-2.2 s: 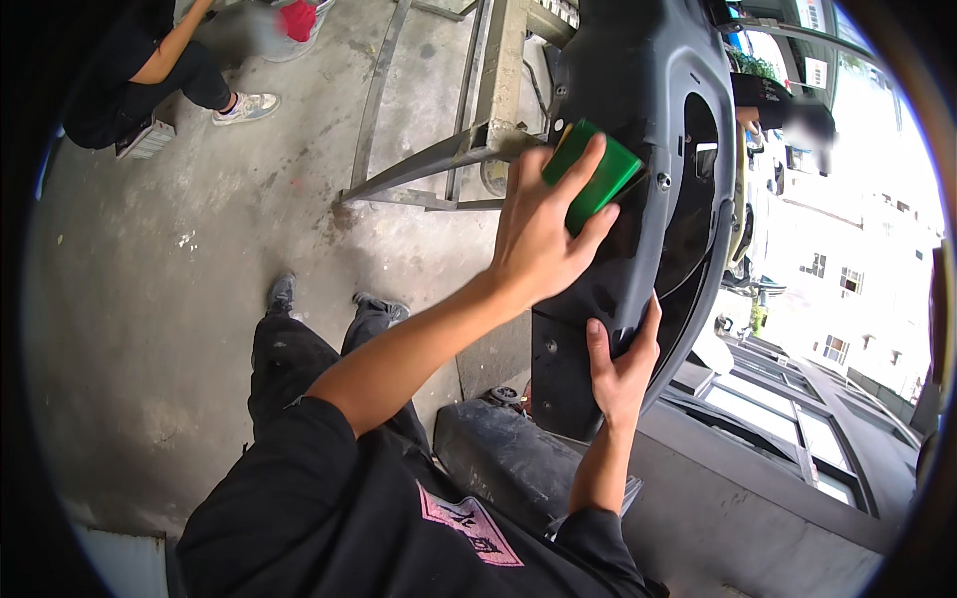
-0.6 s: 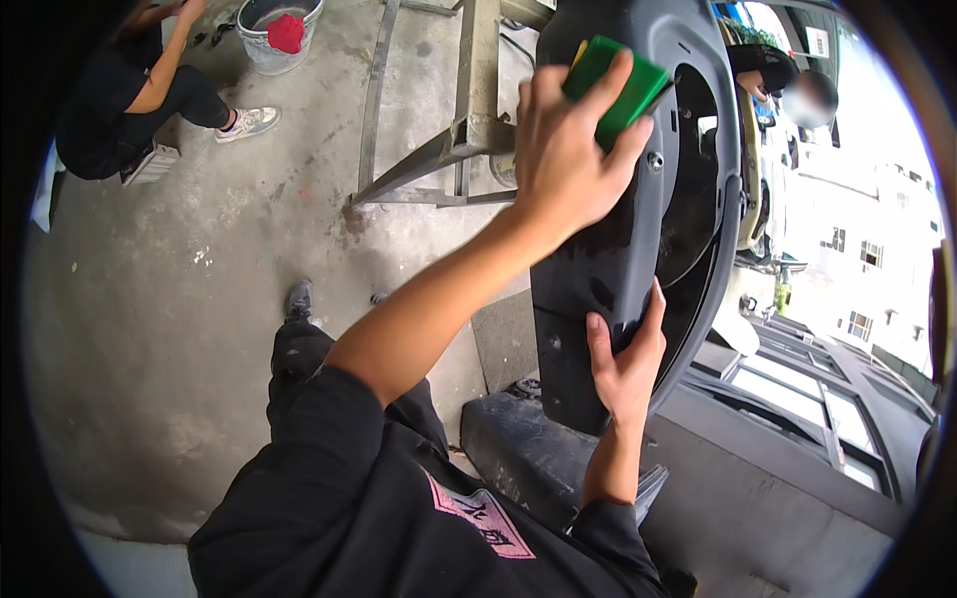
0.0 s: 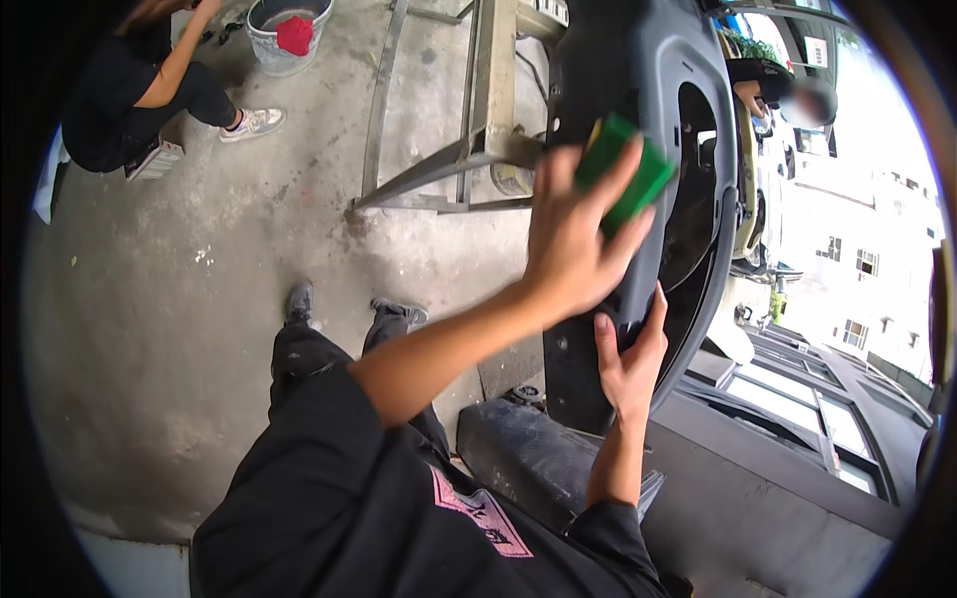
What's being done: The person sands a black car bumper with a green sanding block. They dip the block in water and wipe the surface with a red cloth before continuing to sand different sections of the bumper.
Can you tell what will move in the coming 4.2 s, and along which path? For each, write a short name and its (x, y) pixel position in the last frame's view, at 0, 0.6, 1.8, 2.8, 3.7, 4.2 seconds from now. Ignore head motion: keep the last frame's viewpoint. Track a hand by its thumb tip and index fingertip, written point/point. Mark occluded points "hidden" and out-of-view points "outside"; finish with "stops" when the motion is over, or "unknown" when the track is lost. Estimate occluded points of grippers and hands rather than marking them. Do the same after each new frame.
green sanding block: (619, 176) (599, 228) (616, 180) (602, 195) (387, 269) (395, 182)
left hand: (644, 218)/(636, 142) (620, 252)/(622, 174) (620, 235)/(629, 159) (620, 236)/(624, 159) (408, 265)/(415, 196) (410, 182)/(439, 131)
right hand: (598, 315)/(648, 278) (598, 318)/(649, 278) (601, 318)/(652, 277) (600, 319)/(652, 277) (586, 144)/(635, 124) (606, 162)/(661, 132)

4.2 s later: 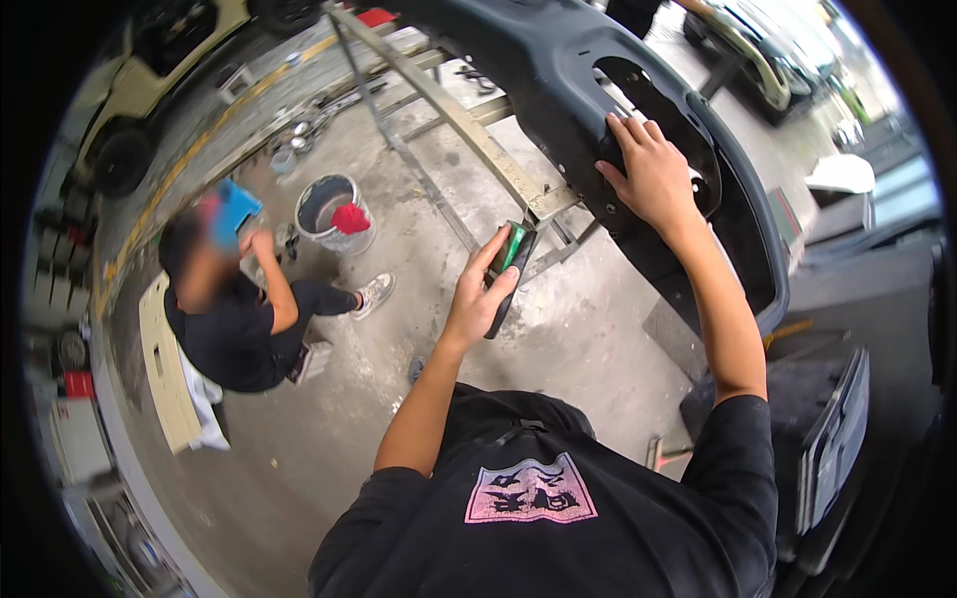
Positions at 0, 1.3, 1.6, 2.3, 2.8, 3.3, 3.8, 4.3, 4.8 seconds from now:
green sanding block: (505, 277) (581, 136) (582, 141) (578, 142) (587, 149) (593, 158) (595, 154) (597, 164) (586, 155)
left hand: (513, 271)/(505, 230) (577, 154)/(608, 167) (577, 157)/(608, 177) (580, 160)/(606, 180) (585, 159)/(610, 184) (588, 166)/(609, 186) (583, 160)/(607, 181) (590, 174)/(608, 187) (582, 165)/(600, 181)
right hand: (605, 165)/(612, 116) (650, 230)/(698, 232) (655, 219)/(697, 221) (660, 212)/(696, 218) (663, 210)/(696, 219) (662, 206)/(691, 223) (670, 208)/(691, 223) stops

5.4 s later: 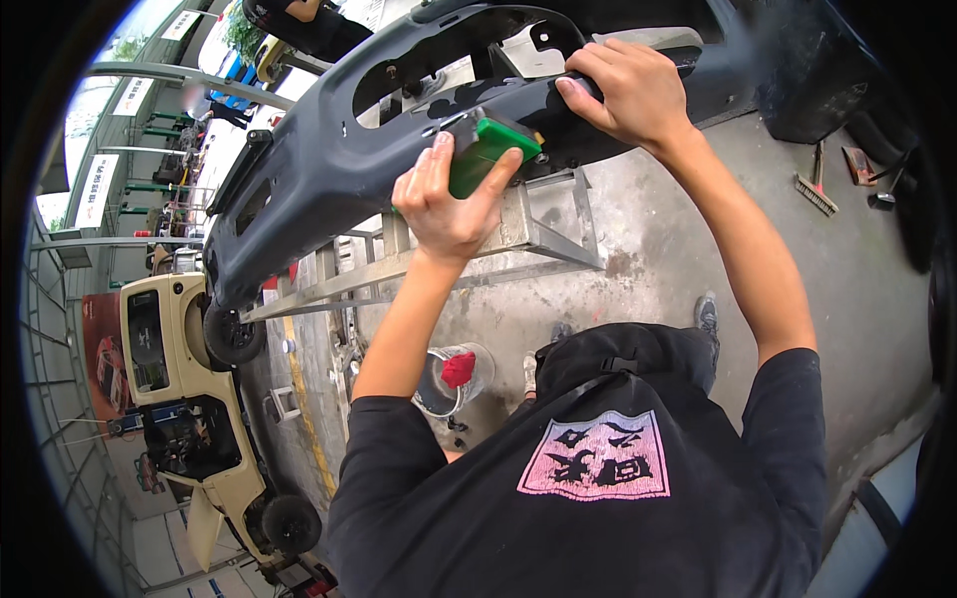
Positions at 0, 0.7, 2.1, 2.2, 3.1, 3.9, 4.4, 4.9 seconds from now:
green sanding block: (476, 161) (467, 186) (462, 180) (452, 188) (493, 165) (497, 178) (478, 183) (478, 185)
left hand: (477, 175)/(509, 157) (483, 186)/(505, 169) (494, 181)/(506, 168) (483, 183)/(497, 170) (500, 174)/(523, 162) (526, 179)/(520, 165) stops
right hand: (553, 88)/(582, 75) (559, 86)/(583, 80) (565, 81)/(581, 75) (566, 81)/(582, 75) (567, 85)/(587, 80) (587, 72)/(586, 77) (589, 67)/(590, 75) (595, 67)/(592, 73)

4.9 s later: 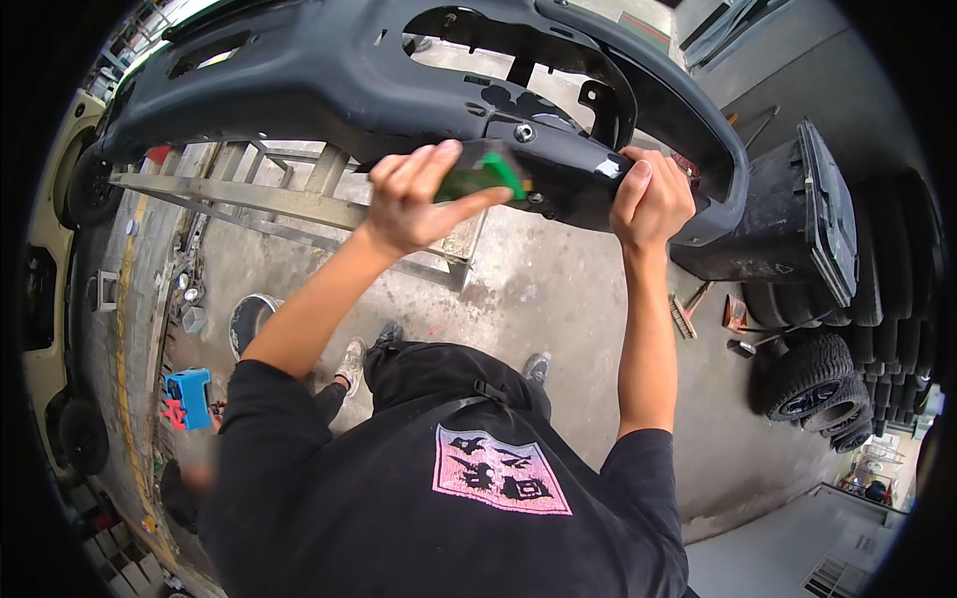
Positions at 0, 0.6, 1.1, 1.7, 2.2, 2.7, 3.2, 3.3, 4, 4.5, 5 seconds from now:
green sanding block: (461, 178) (426, 182) (519, 225) (567, 209) (497, 236) (471, 308) (455, 296) (456, 298) (444, 302) (535, 215) (496, 178)
left hand: (503, 192)/(518, 184) (443, 209)/(471, 187) (554, 236)/(510, 194) (596, 198)/(541, 178) (537, 227)/(475, 211) (493, 300)/(443, 294) (477, 288)/(428, 286) (476, 290)/(428, 289) (467, 292)/(416, 291) (571, 206)/(514, 191) (539, 161)/(467, 165)
right hand: (640, 161)/(626, 158) (646, 160)/(631, 154) (582, 191)/(602, 147) (599, 185)/(603, 133) (579, 162)/(552, 89) (392, 118)/(337, 62) (387, 112)/(340, 59) (400, 114)/(345, 61) (417, 114)/(361, 43) (593, 175)/(552, 79) (587, 161)/(536, 87)

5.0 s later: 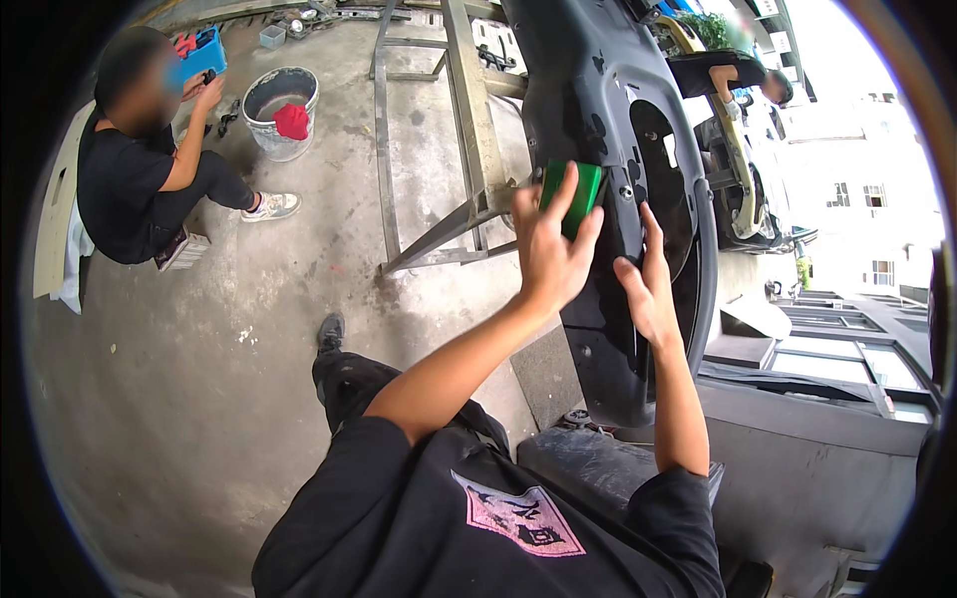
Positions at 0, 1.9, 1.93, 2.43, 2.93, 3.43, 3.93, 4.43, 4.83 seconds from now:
green sanding block: (568, 203) (559, 249) (559, 247) (564, 246) (574, 244) (589, 226) (582, 208) (585, 219) (576, 259)
left hand: (597, 228)/(569, 177) (582, 249)/(565, 200) (582, 248)/(566, 199) (589, 249)/(573, 198) (595, 252)/(584, 200) (613, 260)/(606, 204) (605, 252)/(593, 192) (601, 260)/(597, 204) (594, 275)/(592, 219)
right hand: (616, 265)/(644, 206) (635, 248)/(639, 203) (636, 248)/(641, 201) (636, 249)/(643, 199) (637, 249)/(642, 200) (648, 252)/(638, 196) stops

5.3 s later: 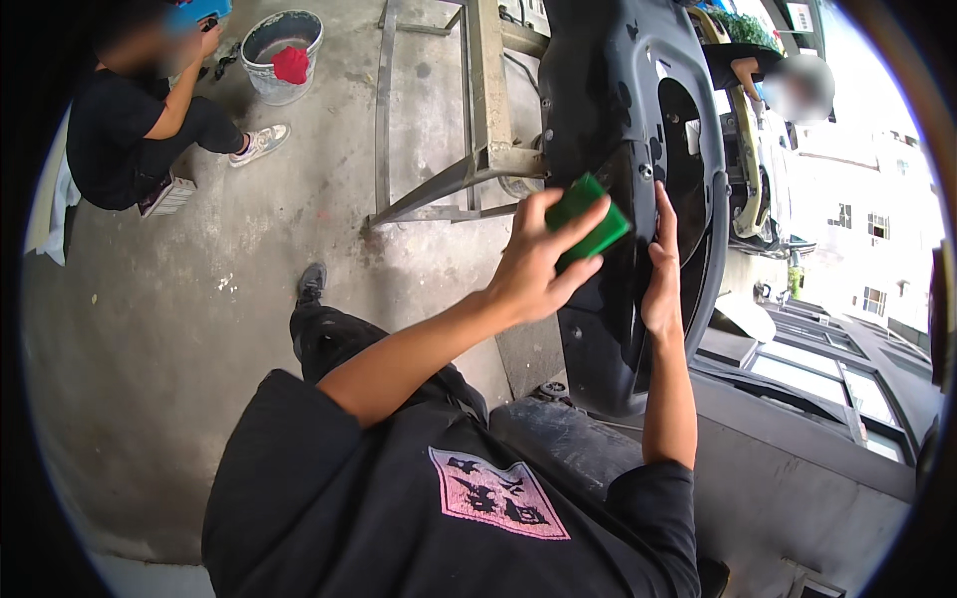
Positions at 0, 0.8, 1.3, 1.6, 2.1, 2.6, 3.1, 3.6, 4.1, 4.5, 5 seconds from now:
green sanding block: (583, 226) (487, 159) (491, 186) (490, 187) (530, 177) (527, 185) (531, 188) (585, 163) (601, 127) (595, 115) (607, 98)
left hand: (596, 247)/(606, 187) (501, 189)/(499, 125) (499, 213)/(502, 155) (499, 213)/(500, 155) (545, 204)/(547, 144) (548, 210)/(545, 150) (553, 217)/(551, 157) (611, 195)/(597, 134) (629, 154)/(619, 95) (620, 138)/(617, 82) (627, 144)/(626, 85)
right hand: (659, 239)/(657, 175) (601, 181)/(665, 145) (610, 168)/(666, 149) (622, 156)/(663, 147) (621, 152)/(668, 148) (612, 194)/(663, 151) (622, 162)/(668, 150) (615, 257)/(660, 189) (644, 253)/(656, 181) (620, 255)/(655, 180) (617, 258)/(653, 182)

